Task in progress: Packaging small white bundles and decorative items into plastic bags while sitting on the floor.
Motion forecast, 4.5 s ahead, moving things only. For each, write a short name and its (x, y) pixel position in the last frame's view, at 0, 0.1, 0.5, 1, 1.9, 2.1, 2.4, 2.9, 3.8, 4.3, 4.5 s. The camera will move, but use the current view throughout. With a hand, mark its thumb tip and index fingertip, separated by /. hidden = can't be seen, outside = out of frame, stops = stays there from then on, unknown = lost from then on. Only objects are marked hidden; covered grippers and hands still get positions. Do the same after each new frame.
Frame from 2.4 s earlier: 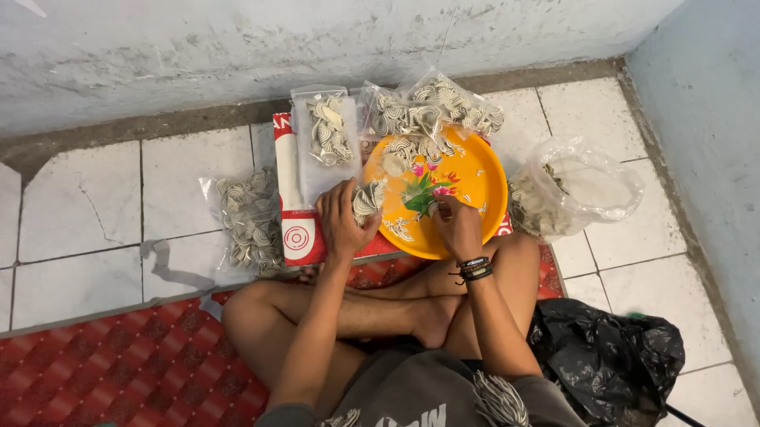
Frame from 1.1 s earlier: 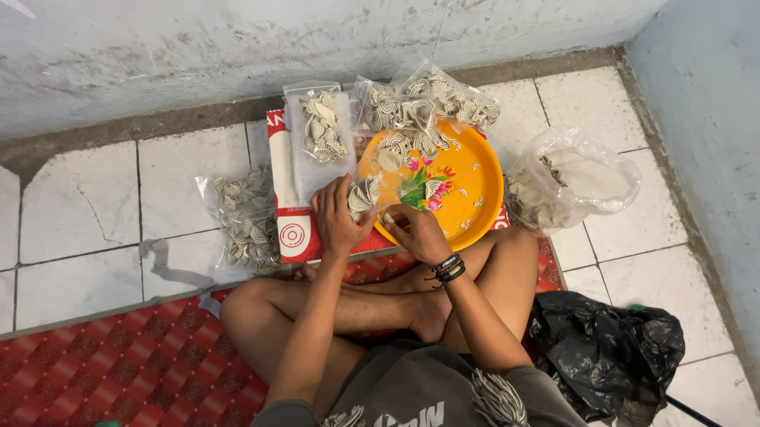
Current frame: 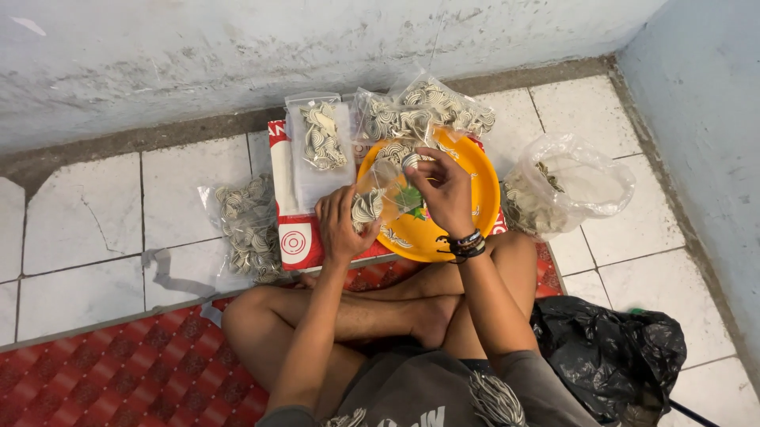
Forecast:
small striped chip fragments: hidden hidden hidden hidden hidden hidden (412, 217) (418, 169) hidden hidden hidden
right hand: (409, 171)/(418, 151) (400, 172)/(409, 149) (404, 176)/(402, 173) (419, 238)/(415, 219) (386, 230)/(384, 225) (391, 229)/(389, 222) (415, 228)/(412, 217) (419, 180)/(423, 165) (446, 225)/(444, 209) (394, 221)/(397, 217) (378, 211)/(386, 201)

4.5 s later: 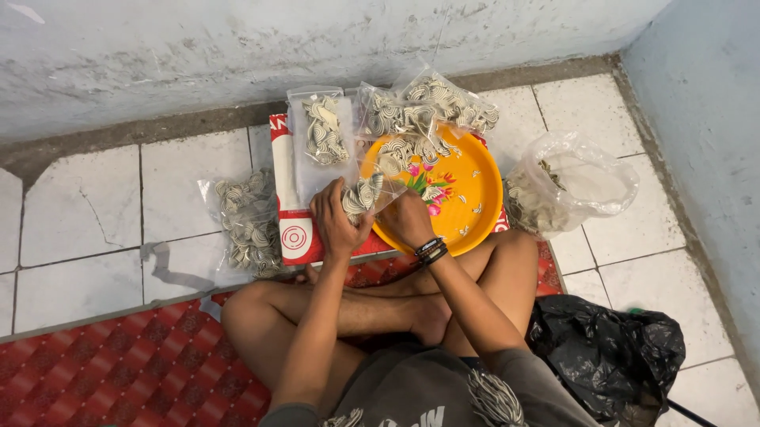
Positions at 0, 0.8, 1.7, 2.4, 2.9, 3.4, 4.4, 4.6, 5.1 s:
right hand: (377, 207)/(385, 197) (379, 210)/(383, 209) (373, 210)/(376, 198) (395, 206)/(393, 196) (374, 207)/(373, 192) (382, 196)/(383, 196) (393, 199)/(396, 190) (373, 203)/(376, 189) (371, 194)/(375, 188)

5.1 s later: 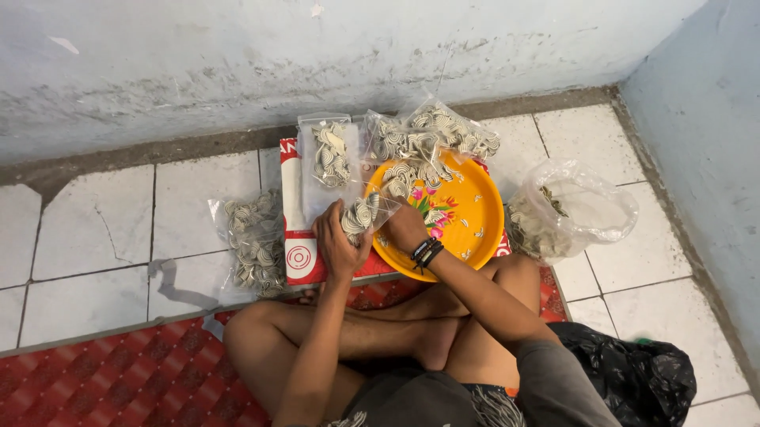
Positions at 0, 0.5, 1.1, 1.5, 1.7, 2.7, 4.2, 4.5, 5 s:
triangular striped chip: (435, 217) hidden hidden hidden hidden (422, 220) (408, 188) hidden hidden
left hand: (370, 227)/(341, 200) (370, 228)/(341, 201) (372, 229)/(345, 200) (371, 228)/(344, 199) (373, 228)/(345, 200) (374, 229)/(348, 203) (378, 234)/(354, 204) stops
right hand: (376, 216)/(380, 211) (400, 220)/(401, 221) (412, 179)/(414, 180) (387, 179)/(386, 175) (398, 180)/(397, 177) (416, 231)/(426, 219) (405, 200)/(403, 170) (401, 202)/(401, 178) (383, 226)/(380, 206)

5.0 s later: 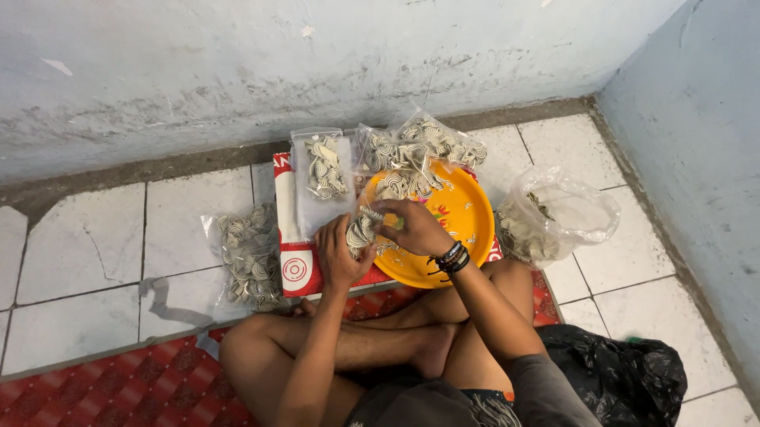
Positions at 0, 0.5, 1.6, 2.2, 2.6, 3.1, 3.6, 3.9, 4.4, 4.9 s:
right hand: (377, 230)/(374, 211) (405, 213)/(405, 190) (463, 227)/(457, 219) (447, 228)/(446, 226) (466, 213)/(460, 208) (471, 222)/(468, 216) (448, 250)/(446, 244) (436, 245)/(429, 235) (443, 251)/(452, 245) (436, 268)/(437, 261)

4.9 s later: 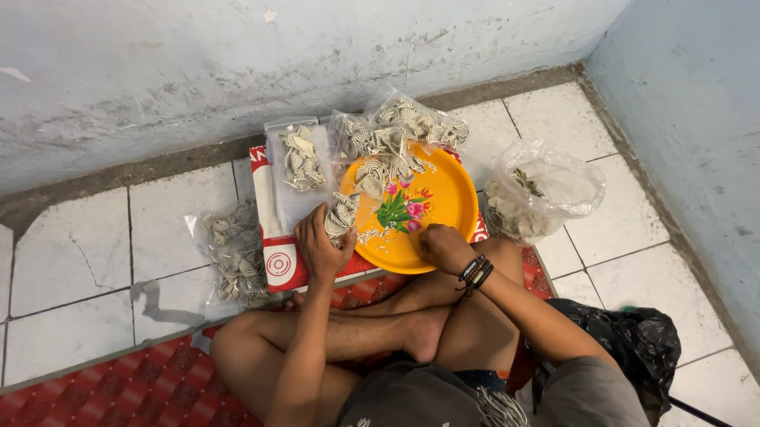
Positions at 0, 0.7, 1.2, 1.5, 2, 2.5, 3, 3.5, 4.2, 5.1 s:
clear plastic bag of striped chips: (342, 216) (342, 215) (342, 215) (342, 215) (342, 214) (341, 218) (344, 219) (338, 219) (343, 249) (362, 240)
left hand: (356, 228)/(326, 203) (356, 228)/(326, 204) (357, 228)/(327, 204) (356, 228)/(326, 204) (356, 229)/(326, 204) (356, 230)/(327, 206) (358, 234)/(329, 207) (355, 240)/(321, 209) (369, 263)/(347, 235) (377, 267)/(349, 233)
right hand: (424, 255)/(425, 247) (434, 248)/(434, 248) (432, 251)/(432, 252) (433, 250)/(432, 251) (432, 254)/(428, 250) (413, 228)/(413, 218) (366, 195)/(360, 182) (368, 197)/(369, 184) (378, 242)/(374, 246) (401, 219)/(393, 220)

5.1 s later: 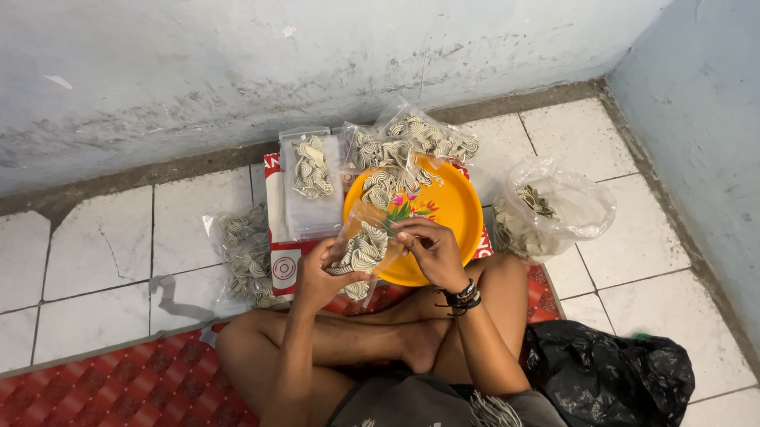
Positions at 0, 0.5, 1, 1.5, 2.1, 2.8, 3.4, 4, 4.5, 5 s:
clear plastic bag of striped chips: (362, 251) (344, 239) (330, 246) (331, 246) (333, 245) (335, 244) (339, 246) (340, 246) (344, 241) (343, 240)
small cream striped chip: hidden hidden hidden hidden hidden hidden hidden (397, 194) (359, 221) hidden
left hand: (375, 279)/(351, 244) (323, 240)/(328, 230) (307, 246)/(321, 233) (309, 247)/(325, 233) (311, 248)/(325, 235) stops
right hand: (401, 233)/(392, 234) (382, 238)/(375, 231) (404, 203)/(408, 186) (393, 197)/(401, 182) (402, 191)/(399, 183) (405, 207)/(404, 203) (404, 208)/(399, 206) (408, 199)/(407, 189) (373, 214)/(367, 211) (369, 213)/(363, 203)

